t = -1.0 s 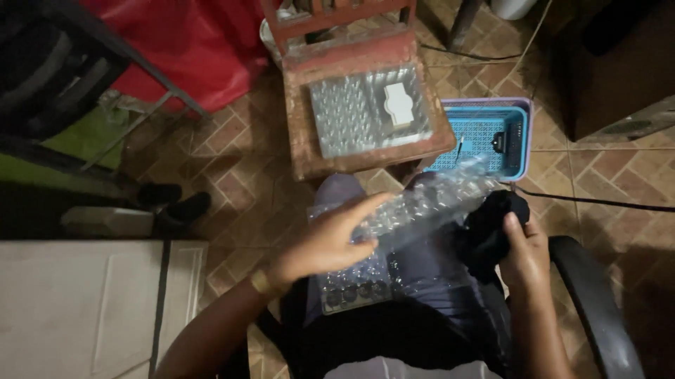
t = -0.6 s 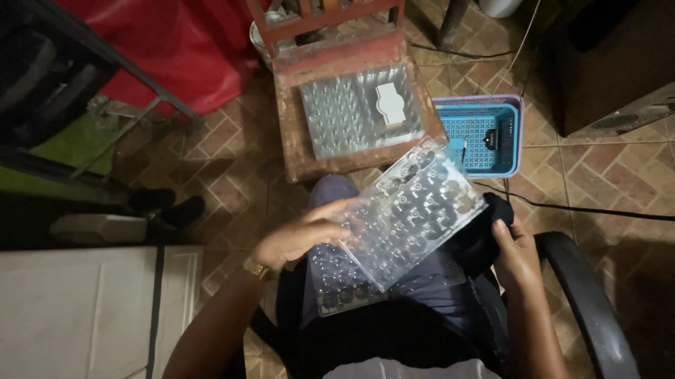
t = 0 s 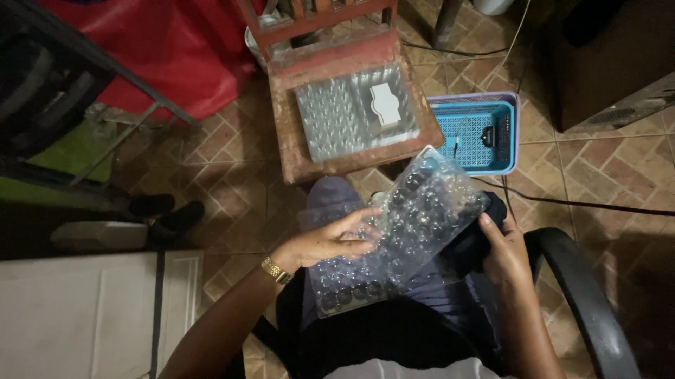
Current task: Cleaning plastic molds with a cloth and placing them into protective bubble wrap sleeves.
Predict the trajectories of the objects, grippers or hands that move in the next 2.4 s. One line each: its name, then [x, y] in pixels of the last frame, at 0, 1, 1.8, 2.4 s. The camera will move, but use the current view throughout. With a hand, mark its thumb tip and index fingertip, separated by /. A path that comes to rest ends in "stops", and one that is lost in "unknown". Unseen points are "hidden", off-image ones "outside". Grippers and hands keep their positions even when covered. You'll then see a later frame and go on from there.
clear plastic mold tray: [427, 218] [444, 247] [418, 239] [417, 218]
black cloth: [475, 234] [501, 187] [481, 200] [449, 202]
left hand: [373, 246]/[382, 210] [372, 231]/[384, 234] [408, 227]/[404, 207] [399, 208]/[392, 180]
right hand: [485, 214]/[490, 204] [496, 216]/[507, 198] [454, 206]/[472, 199] [445, 224]/[449, 206]

